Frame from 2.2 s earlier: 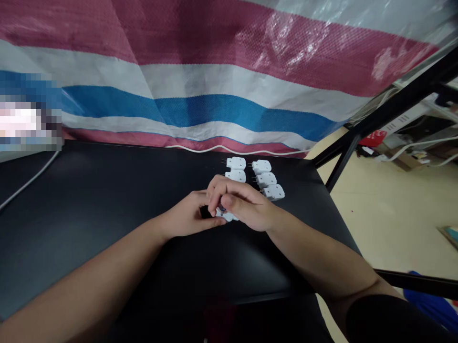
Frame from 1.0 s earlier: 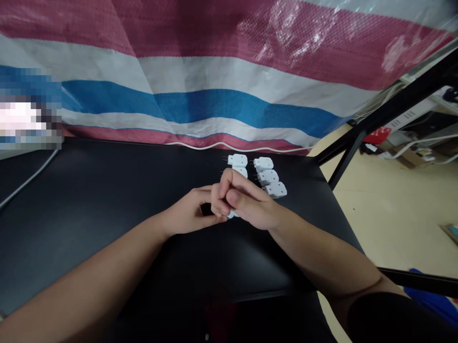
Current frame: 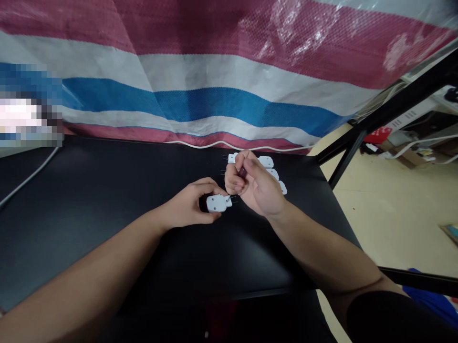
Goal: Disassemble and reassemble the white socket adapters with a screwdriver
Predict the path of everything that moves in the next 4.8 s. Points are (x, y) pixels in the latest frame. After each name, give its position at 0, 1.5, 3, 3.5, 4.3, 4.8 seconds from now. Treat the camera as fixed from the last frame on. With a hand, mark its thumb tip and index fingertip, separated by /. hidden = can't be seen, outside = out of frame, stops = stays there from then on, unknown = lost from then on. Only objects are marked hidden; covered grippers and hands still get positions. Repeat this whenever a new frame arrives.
small dark-handled screwdriver: (240, 177) (230, 189) (234, 193) (233, 191) (232, 188) (237, 189)
left hand: (218, 214)/(229, 199) (211, 217)/(224, 211) stops
right hand: (242, 156)/(243, 169) (231, 184)/(215, 175) (238, 184)/(230, 196) (235, 180)/(230, 190) (235, 173)/(230, 189) (240, 167)/(234, 194)

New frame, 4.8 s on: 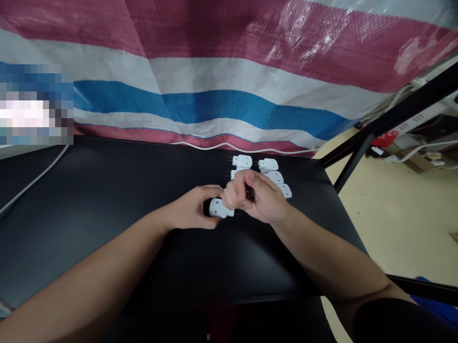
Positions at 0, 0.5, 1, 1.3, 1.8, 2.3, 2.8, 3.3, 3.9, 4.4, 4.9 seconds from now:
white socket adapter body: (220, 210) (219, 210) (212, 204) (194, 182) (197, 186) (215, 199) (224, 196) (225, 202) (222, 198) (208, 182) (213, 188)
white socket adapter cover: (220, 208) (219, 207) (213, 204) (195, 180) (198, 184) (216, 200) (228, 198) (229, 202) (231, 199) (229, 201) (229, 203)
small dark-handled screwdriver: (246, 192) (237, 200) (245, 203) (235, 216) (216, 224) (221, 232) stops
left hand: (216, 219)/(229, 211) (217, 220)/(230, 211) (207, 213)/(225, 202) (196, 191)/(204, 177) (209, 193)/(205, 178) (226, 214)/(218, 189) (226, 210)/(222, 177) (225, 212)/(226, 194) (224, 211)/(224, 193) (212, 191)/(204, 176) (217, 197)/(223, 177)
right hand: (247, 170)/(240, 196) (257, 159)/(242, 193) (241, 185)/(239, 191) (231, 208)/(231, 207) (219, 226)/(211, 209) (216, 225)/(219, 197) (231, 207)/(229, 187) (230, 213)/(224, 194) (232, 209)/(228, 190) (233, 210)/(234, 203) (223, 225)/(224, 217)

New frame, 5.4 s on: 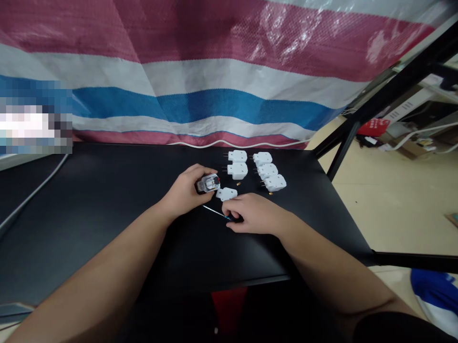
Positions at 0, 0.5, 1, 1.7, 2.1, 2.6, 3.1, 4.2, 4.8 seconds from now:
white socket adapter body: (208, 184) (209, 184) (211, 183) (219, 191) (219, 191) (220, 185) (221, 189) (221, 183) (217, 182)
left hand: (211, 190)/(218, 174) (211, 191)/(217, 177) (217, 193)/(217, 176) (224, 205)/(227, 184) (222, 206)/(224, 186) (222, 199)/(220, 176) (227, 204)/(225, 182) (226, 195)/(224, 174) (221, 185)/(219, 172)
right hand: (231, 225)/(232, 220) (236, 223)/(233, 222) (229, 219)/(227, 212) (229, 197)/(225, 192) (229, 198)/(228, 196) (226, 196)/(234, 195) (231, 190)/(230, 190) (235, 187)/(234, 190) (234, 186)/(237, 190)

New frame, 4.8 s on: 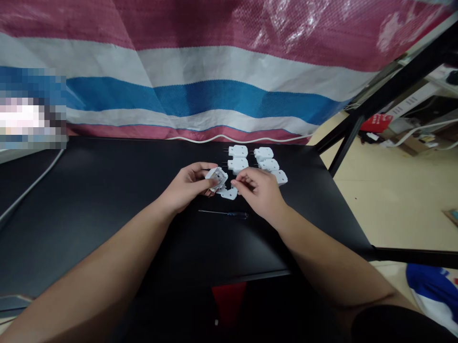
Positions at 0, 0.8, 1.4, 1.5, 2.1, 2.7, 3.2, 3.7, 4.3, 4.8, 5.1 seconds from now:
white socket adapter body: (217, 178) (221, 183) (215, 172) (216, 173) (218, 180) (219, 182) (218, 182) (214, 183) (214, 187) (218, 191) (219, 191)
white socket adapter cover: (228, 193) (228, 193) (228, 193) (228, 193) (228, 193) (228, 193) (228, 193) (230, 191) (225, 182) (218, 187) (219, 187)
left hand: (221, 181)/(219, 168) (227, 195)/(227, 175) (220, 185)/(217, 162) (220, 186)/(216, 162) (223, 195)/(225, 170) (223, 197)/(225, 173) (222, 197)/(227, 174) (222, 194)/(224, 173) (219, 197)/(218, 183) (224, 201)/(223, 187) (225, 201)/(223, 187)
right hand: (234, 182)/(237, 186) (231, 184)/(229, 187) (226, 187)/(233, 179) (228, 186)/(233, 178) (230, 183)/(229, 179) (228, 184)/(229, 182) (229, 184)/(230, 178) (226, 190)/(228, 183) (233, 189)/(228, 183) (225, 195)/(220, 190) (226, 195)/(218, 189)

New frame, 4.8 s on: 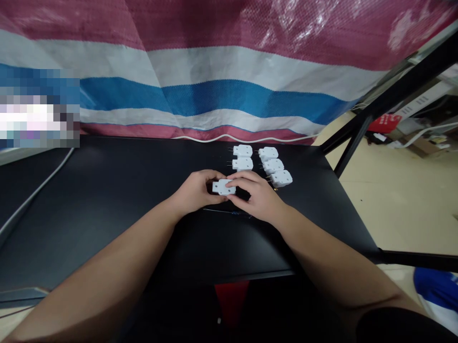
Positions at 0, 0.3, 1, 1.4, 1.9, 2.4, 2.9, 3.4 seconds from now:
right hand: (230, 194)/(225, 189) (230, 194)/(223, 188) (230, 195)/(225, 192) (245, 187)/(243, 187) (243, 192)/(238, 186) (246, 188)/(242, 187) (243, 186)/(238, 181) (248, 194)/(240, 199)

